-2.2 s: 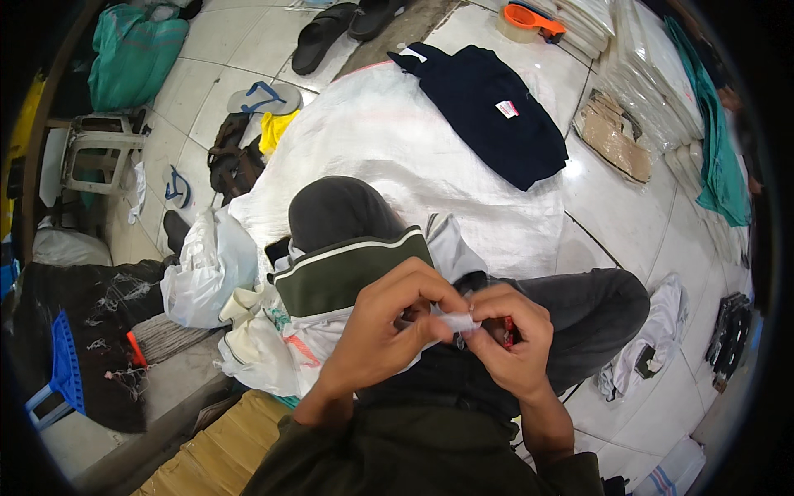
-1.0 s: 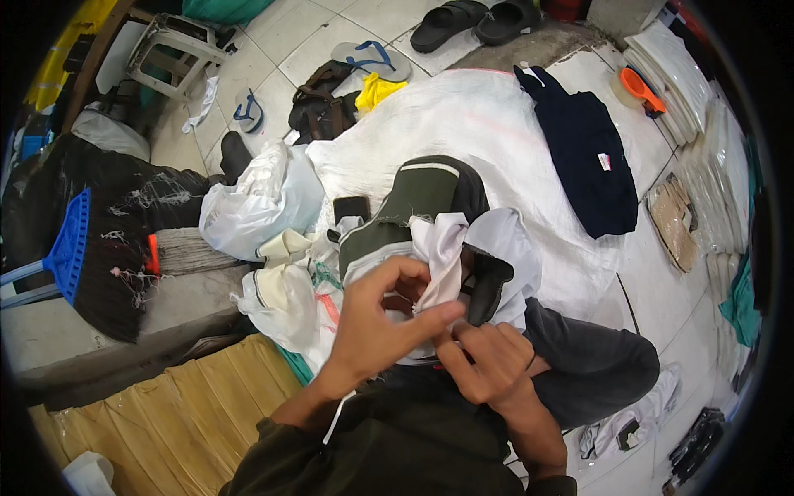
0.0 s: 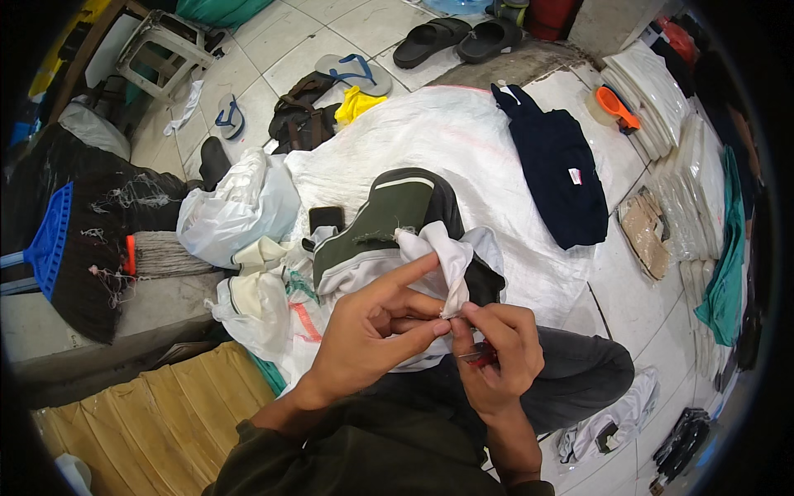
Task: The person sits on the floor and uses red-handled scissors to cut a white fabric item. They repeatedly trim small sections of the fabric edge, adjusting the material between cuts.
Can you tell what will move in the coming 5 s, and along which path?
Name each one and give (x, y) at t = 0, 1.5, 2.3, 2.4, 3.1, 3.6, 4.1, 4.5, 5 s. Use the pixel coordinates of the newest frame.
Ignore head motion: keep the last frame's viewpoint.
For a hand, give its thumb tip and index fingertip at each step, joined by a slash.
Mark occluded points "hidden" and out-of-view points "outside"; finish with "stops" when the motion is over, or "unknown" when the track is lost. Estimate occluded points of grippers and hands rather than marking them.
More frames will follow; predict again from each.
white shirt with olive green striped trim: (403, 258) (403, 257) (402, 256) (401, 256) (433, 257) (436, 280) stops
red-handled scissors: (481, 355) (507, 339) (510, 319) (508, 320) (555, 343) (572, 350) (549, 367) stops
left hand: (439, 331)/(432, 252) (443, 324)/(427, 243) (440, 330)/(428, 281) (438, 326)/(429, 277) (503, 326)/(509, 274) (517, 341)/(527, 319) (513, 337)/(530, 318) stops
right hand: (451, 320)/(467, 306) (460, 319)/(473, 308) (476, 288)/(483, 297) (471, 295)/(482, 298) (525, 318)/(516, 314) (546, 328)/(541, 326) (527, 356)/(558, 339) stops

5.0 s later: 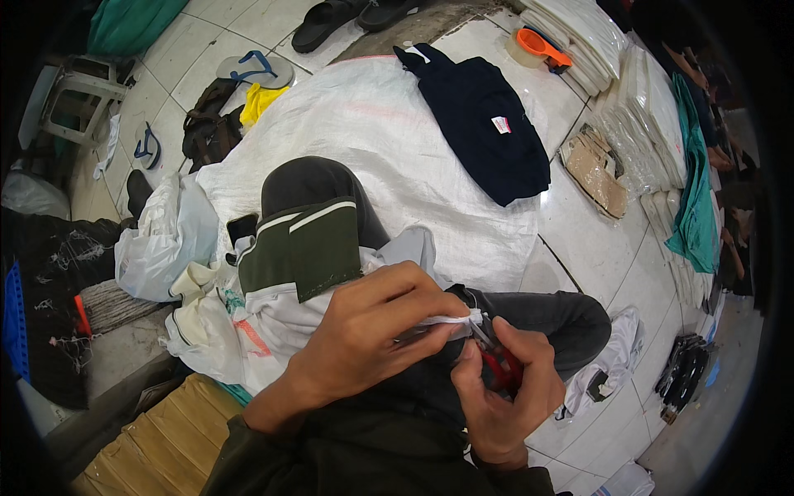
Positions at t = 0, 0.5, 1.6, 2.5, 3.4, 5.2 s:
right hand: (472, 344)/(500, 324) (465, 340)/(508, 314) (470, 347)/(497, 324) (476, 346)/(509, 320) (476, 347)/(503, 326) (461, 340)/(487, 313)

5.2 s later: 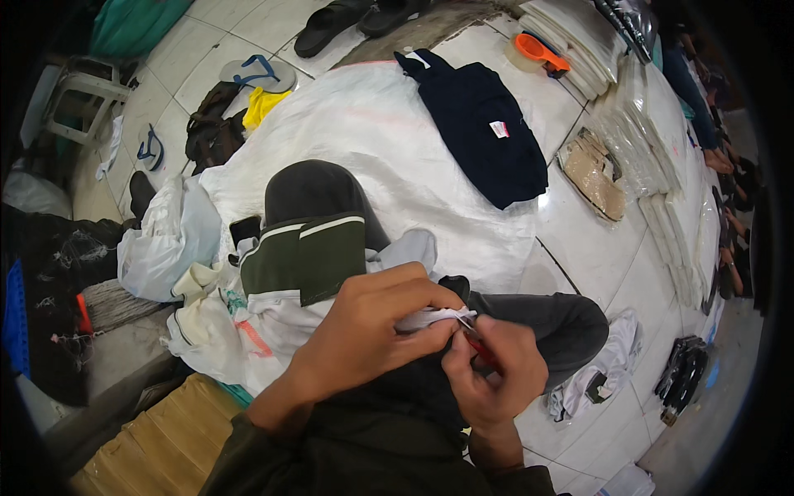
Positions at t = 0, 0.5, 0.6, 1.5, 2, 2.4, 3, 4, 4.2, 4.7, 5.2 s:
red-handled scissors: (480, 345) (482, 338) (482, 338) (505, 328) (501, 334) (509, 327) (524, 342) (511, 338) (511, 338) (517, 332) (508, 352)
left hand: (448, 326)/(456, 305) (441, 325)/(452, 303) (441, 327)/(452, 305) (446, 327)/(453, 292) (436, 320)/(458, 312) (442, 317)/(424, 292) (450, 334)/(453, 310) (458, 335)/(459, 302) (455, 340)/(455, 315) (438, 339)/(441, 309) (438, 331)/(451, 304)
right hand: (459, 332)/(485, 306) (454, 325)/(478, 303) (454, 325)/(478, 303) (465, 314)/(458, 318) (461, 318)/(454, 318) (468, 316)/(458, 313) (477, 334)/(482, 308) (462, 328)/(462, 318) (462, 327)/(465, 317) (471, 313)/(469, 305) (453, 329)/(482, 305)

